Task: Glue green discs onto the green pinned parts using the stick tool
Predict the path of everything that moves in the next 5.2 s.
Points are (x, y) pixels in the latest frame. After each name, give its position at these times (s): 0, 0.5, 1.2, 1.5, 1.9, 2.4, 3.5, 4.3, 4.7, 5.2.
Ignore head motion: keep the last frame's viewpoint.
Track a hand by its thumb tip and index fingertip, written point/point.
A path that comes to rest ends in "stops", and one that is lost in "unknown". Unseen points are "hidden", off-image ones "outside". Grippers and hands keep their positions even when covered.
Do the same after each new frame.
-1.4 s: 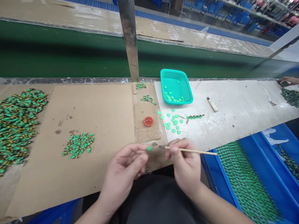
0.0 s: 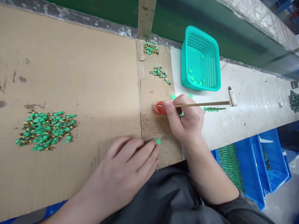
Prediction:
wooden stick tool with needle tip: (196, 105) (195, 106) (204, 167) (202, 172) (200, 171) (202, 163) (195, 93) (194, 113) (211, 139) (198, 159)
right hand: (168, 102)/(172, 117) (166, 103)/(171, 117) (169, 150)/(169, 159) (168, 150)/(167, 158) (167, 150)/(167, 158) (170, 147)/(168, 155) (165, 98)/(171, 112) (169, 110)/(172, 123) (177, 131)/(177, 140) (168, 147)/(169, 157)

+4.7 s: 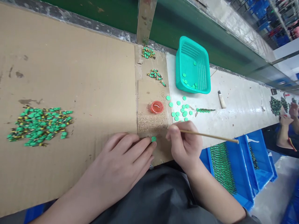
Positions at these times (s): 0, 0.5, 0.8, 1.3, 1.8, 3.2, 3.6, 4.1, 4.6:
wooden stick tool with needle tip: (201, 134) (190, 153) (188, 153) (190, 151) (188, 145) (197, 145) (209, 152) (182, 159) (159, 149)
left hand: (150, 155)/(154, 146) (149, 157)/(152, 150) (150, 158)/(152, 152) (149, 157)/(152, 150) (149, 157)/(153, 150) (151, 157)/(155, 148) (152, 155)/(161, 143) (144, 162)/(141, 166) unknown
right hand: (171, 128)/(171, 136) (162, 143)/(163, 153) (161, 144)/(162, 153) (163, 143)/(164, 152) (161, 142)/(160, 147) (165, 141)/(167, 146) (184, 148)/(183, 154) (179, 152)/(171, 152) (155, 150)/(155, 154)

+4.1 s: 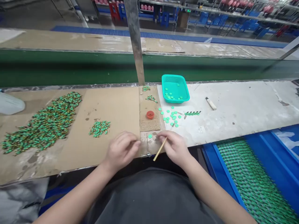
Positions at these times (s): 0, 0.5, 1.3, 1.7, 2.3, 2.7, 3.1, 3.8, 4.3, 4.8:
wooden stick tool with needle tip: (164, 142) (152, 141) (168, 144) (179, 132) (177, 129) (178, 130) (178, 131) (172, 131) (167, 132) (166, 131)
small green disc: (150, 136) (150, 136) (150, 136) (150, 136) (150, 136) (150, 136) (156, 137) (157, 137) hidden hidden
left hand: (137, 140)/(137, 144) (88, 139)/(94, 146) (53, 143)/(52, 143) (138, 141)/(130, 141) (153, 133)/(151, 136) (152, 134)/(151, 137) (156, 135)/(154, 138) stops
right hand: (160, 137)/(155, 137) (150, 141)/(150, 144) (167, 145)/(160, 139) (177, 133)/(180, 119) (174, 131)/(172, 135) (175, 131)/(173, 135) (174, 132)/(172, 135) (166, 135)/(166, 139) (161, 135)/(159, 138) (161, 134)/(159, 138)

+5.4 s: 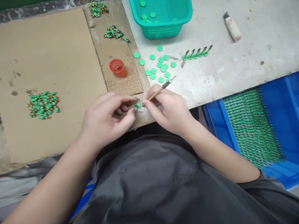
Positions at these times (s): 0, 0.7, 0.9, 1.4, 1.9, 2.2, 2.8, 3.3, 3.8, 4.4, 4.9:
wooden stick tool with needle tip: (157, 92) (159, 91) (158, 96) (152, 97) (155, 89) (164, 88) (154, 92) (145, 88) (179, 86) (172, 96) (171, 96)
small green disc: (138, 106) (139, 107) (139, 108) (139, 107) (138, 107) (136, 108) (140, 109) (138, 110) (138, 106) (133, 117) (125, 121)
green and gold pinned part: (137, 106) (139, 105) (139, 105) (138, 106) (137, 106) (136, 106) (139, 107) (138, 106) (137, 104) (128, 109) (120, 112)
left hand: (133, 109)/(137, 104) (134, 107)/(139, 107) (135, 108)/(139, 107) (135, 108)/(137, 107) (133, 107)/(136, 107) (136, 111)/(139, 103) (135, 108)/(135, 110) (135, 108)/(135, 111) (131, 111)/(138, 104) (120, 100)/(123, 113) (109, 93)/(112, 117)
right hand: (143, 101)/(146, 109) (142, 103)/(142, 109) (138, 105)/(140, 110) (135, 105)/(138, 110) (138, 100)/(143, 109) (144, 101)/(149, 108) (136, 102)/(141, 111) (134, 101)/(139, 110) (153, 98)/(159, 105) (154, 102)/(154, 109) (152, 102)/(153, 109)

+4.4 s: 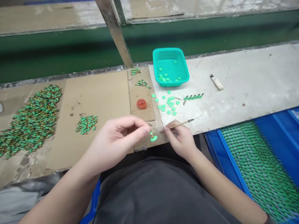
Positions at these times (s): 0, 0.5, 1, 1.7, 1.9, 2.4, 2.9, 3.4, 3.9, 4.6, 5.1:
wooden stick tool with needle tip: (178, 125) (177, 125) (177, 125) (176, 122) (171, 123) (169, 122) (169, 121) (168, 124) (172, 123) (169, 118) (210, 135)
small green disc: (154, 138) (152, 140) (155, 133) (156, 129) (156, 131) (156, 131) (156, 131) (155, 131) (155, 131) (156, 130) (158, 129)
green and gold pinned part: (151, 133) (150, 135) (154, 129) (155, 128) (155, 129) hidden hidden hidden hidden (156, 129) (157, 127)
left hand: (149, 128)/(148, 135) (148, 126)/(145, 137) (151, 123)/(150, 133) (154, 131)/(155, 128) (154, 130)/(155, 129) (153, 129)/(154, 130) (153, 130)/(154, 131) (153, 130)/(154, 131) (153, 130)/(154, 132) (153, 131)/(154, 131) (158, 128)/(156, 129)
right hand: (165, 128)/(164, 133) (163, 128)/(164, 133) (164, 128)/(164, 133) (160, 129)/(162, 135) (157, 130)/(158, 134) (156, 130)/(158, 134) (155, 129)/(159, 135) (155, 129)/(158, 135) (154, 129)/(160, 136) (155, 127)/(161, 134) (191, 134)/(190, 139)

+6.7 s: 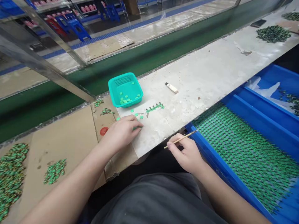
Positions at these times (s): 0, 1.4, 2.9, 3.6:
wooden stick tool with needle tip: (180, 139) (130, 136) (97, 129) (114, 142)
left hand: (139, 128)/(142, 128) (108, 171)/(111, 163) (108, 176)/(117, 165) (103, 175)/(116, 165)
right hand: (168, 143)/(169, 148) (122, 144)/(120, 147) (95, 135)/(100, 141) (110, 145)/(108, 150)

